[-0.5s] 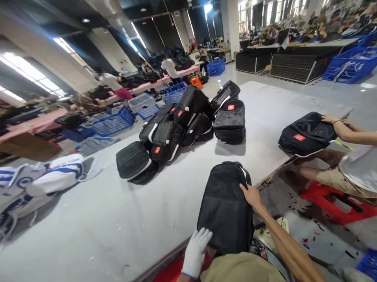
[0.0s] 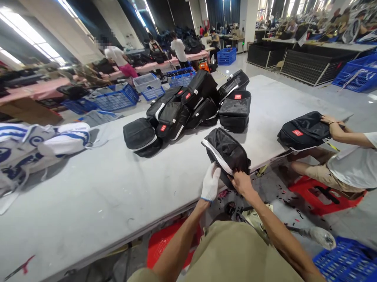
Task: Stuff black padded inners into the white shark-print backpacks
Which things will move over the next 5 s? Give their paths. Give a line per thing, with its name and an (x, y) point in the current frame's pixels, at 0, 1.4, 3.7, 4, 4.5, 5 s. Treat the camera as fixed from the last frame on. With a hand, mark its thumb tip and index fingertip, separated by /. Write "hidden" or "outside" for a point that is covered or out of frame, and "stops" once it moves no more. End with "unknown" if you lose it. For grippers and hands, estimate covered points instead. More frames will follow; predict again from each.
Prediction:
black-lined white shark-print backpack: (227, 155) (225, 153) (244, 201) (280, 239) (303, 235) (303, 227)
left hand: (219, 170)/(217, 164) (233, 172)/(226, 162) unknown
right hand: (231, 176)/(234, 172) (231, 142)/(236, 139) (265, 218)/(264, 206) outside/(311, 278) (351, 263)/(348, 274) (347, 221)/(344, 237)

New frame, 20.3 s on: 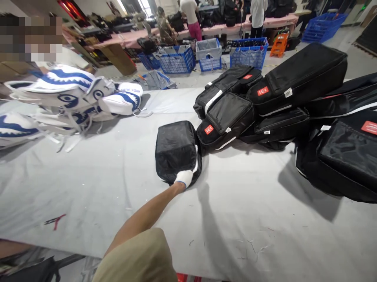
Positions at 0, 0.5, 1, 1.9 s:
black padded bag with white trim: (178, 152) (216, 221) outside outside
left hand: (193, 171)/(193, 177) (247, 255)/(247, 256) outside outside

